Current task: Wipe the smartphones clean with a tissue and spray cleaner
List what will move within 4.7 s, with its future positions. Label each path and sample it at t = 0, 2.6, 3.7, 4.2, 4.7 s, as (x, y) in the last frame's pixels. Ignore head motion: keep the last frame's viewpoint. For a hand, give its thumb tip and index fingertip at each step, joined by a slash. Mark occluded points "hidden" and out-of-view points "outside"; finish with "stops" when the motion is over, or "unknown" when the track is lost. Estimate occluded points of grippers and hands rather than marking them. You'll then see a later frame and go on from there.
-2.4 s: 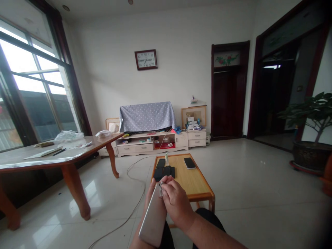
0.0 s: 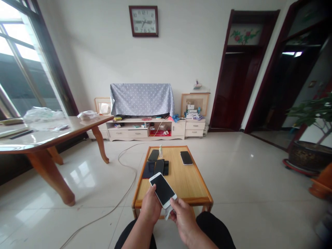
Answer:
white smartphone: (163, 190) (172, 169) (187, 156) stops
crumpled white tissue: (169, 212) (179, 180) (190, 162) stops
right hand: (171, 198)/(170, 205) (178, 175)/(178, 180) (190, 159)/(188, 161) stops

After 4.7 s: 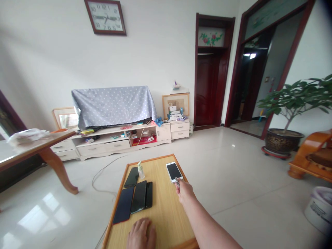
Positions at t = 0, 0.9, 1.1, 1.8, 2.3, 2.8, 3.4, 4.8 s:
crumpled white tissue: (177, 183) (145, 211) (142, 210) (141, 210) (144, 210) (163, 214) (170, 213) (161, 235)
black smartphone: (139, 196) (139, 196) (139, 196) (139, 197) (141, 196) (156, 203) (161, 203) (153, 215)
left hand: (152, 226)/(152, 223) (144, 229)/(135, 214) (145, 229)/(136, 214) (146, 229)/(138, 214) (147, 232)/(144, 214) (154, 229)/(145, 213) (156, 228)/(146, 213) (154, 240)/(152, 223)
right hand: (179, 177)/(177, 180) (143, 203)/(143, 205) (140, 203)/(141, 205) (139, 205)/(140, 206) (142, 205)/(143, 207) (160, 207)/(161, 211) (168, 210)/(171, 215) (156, 227)/(159, 235)

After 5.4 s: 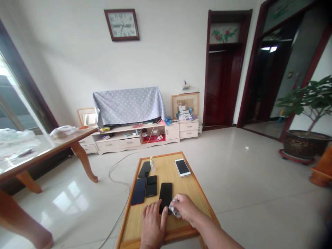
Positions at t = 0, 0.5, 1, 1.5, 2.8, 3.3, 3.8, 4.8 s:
crumpled white tissue: (175, 208) (166, 206) (170, 202) (165, 202) (166, 200) (168, 198) (172, 194) (161, 203)
left hand: (165, 211)/(163, 202) (164, 211)/(164, 214) (166, 212)/(166, 204) (167, 213)/(160, 198) (162, 216)/(155, 201) (159, 216)/(155, 203) (160, 215)/(157, 198) (155, 215)/(156, 200)
right hand: (172, 204)/(173, 206) (170, 201)/(169, 200) (173, 199)/(172, 200) (169, 204)/(165, 204) (167, 211)/(162, 203) (170, 202)/(167, 203) (174, 194)/(173, 197) (156, 214)/(157, 208)

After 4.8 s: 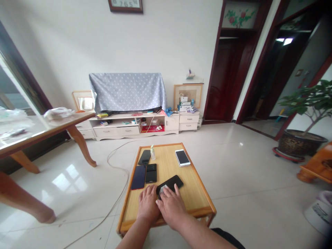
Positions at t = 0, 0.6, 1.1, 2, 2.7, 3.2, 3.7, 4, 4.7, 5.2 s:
crumpled white tissue: (163, 190) (164, 186) (165, 182) (169, 178) (171, 179) (162, 188) (165, 190) (180, 181) (170, 187) (164, 187)
left hand: (156, 200)/(157, 186) (159, 197)/(157, 186) (161, 197)/(157, 186) (162, 199)/(157, 186) (162, 198)/(157, 186) (159, 199)/(157, 186) (161, 200)/(157, 186) stops
right hand: (158, 199)/(158, 193) (161, 190)/(160, 189) (162, 187)/(160, 184) (167, 183)/(166, 178) (167, 188)/(167, 180) (163, 197)/(158, 192) (166, 201)/(161, 196) (178, 191)/(175, 184) (169, 198)/(166, 191) (171, 189)/(165, 180)

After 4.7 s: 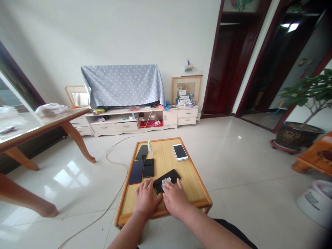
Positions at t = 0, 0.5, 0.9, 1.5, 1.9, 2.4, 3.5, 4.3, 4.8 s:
black smartphone: (167, 181) (166, 181) (165, 181) (159, 184) (158, 184) (157, 184) (159, 187) (161, 183) (163, 183)
small clear spray bottle: (150, 148) (150, 148) (150, 148) (150, 148) (149, 148) (152, 150) (167, 172) (174, 180) (181, 187)
right hand: (165, 193)/(162, 186) (167, 184)/(161, 175) (162, 186)/(159, 186) (162, 166)/(161, 164) (145, 148)/(150, 145) (146, 146)/(146, 149) (169, 166)/(167, 166) (172, 169)/(171, 173) (175, 173)/(179, 166)

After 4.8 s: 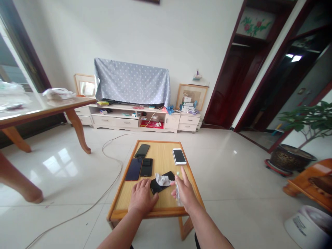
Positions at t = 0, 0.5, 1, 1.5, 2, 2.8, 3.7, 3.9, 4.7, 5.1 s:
small clear spray bottle: (178, 190) (175, 191) (175, 190) (179, 186) (165, 198) (178, 188) (163, 200) (162, 201) (177, 190) (179, 189)
right hand: (177, 175)/(180, 168) (168, 182)/(169, 171) (168, 181)/(170, 172) (174, 177)/(176, 170) (157, 191)/(156, 182) (171, 179)/(173, 172) (156, 194)/(154, 186) (154, 197)/(152, 186) (170, 181)/(171, 173) (172, 180)/(173, 173)

